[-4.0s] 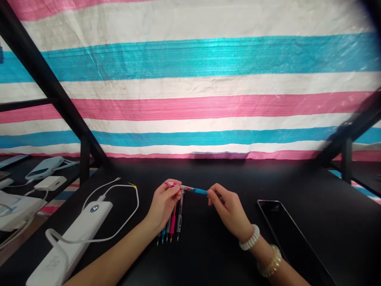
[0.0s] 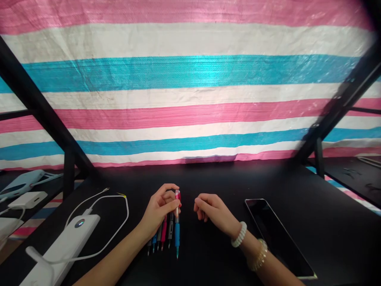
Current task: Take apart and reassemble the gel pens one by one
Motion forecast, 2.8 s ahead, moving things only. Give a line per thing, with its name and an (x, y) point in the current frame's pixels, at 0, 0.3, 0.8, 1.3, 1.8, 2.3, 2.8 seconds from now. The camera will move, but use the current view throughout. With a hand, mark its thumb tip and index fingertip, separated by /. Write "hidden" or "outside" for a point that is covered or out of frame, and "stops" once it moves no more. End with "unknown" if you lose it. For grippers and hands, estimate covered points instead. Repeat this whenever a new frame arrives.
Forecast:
gel pen with blue grip and pink top: (177, 222) (176, 217) (177, 211) (174, 224) (176, 222) (201, 225) (202, 229)
bunch of assorted gel pens: (162, 232) (162, 232) (162, 232) (162, 232) (164, 227) (188, 225) (188, 227)
left hand: (181, 200)/(179, 189) (178, 196)/(177, 185) (178, 196)/(177, 182) (178, 203)/(180, 197) (169, 240)/(177, 210) (207, 244)/(206, 213) (212, 250)/(206, 211)
right hand: (194, 200)/(196, 213) (195, 201)/(196, 213) (194, 202)/(195, 213) (194, 201)/(194, 213) (193, 204)/(195, 214) (214, 199)/(215, 210) (331, 258)/(315, 260)

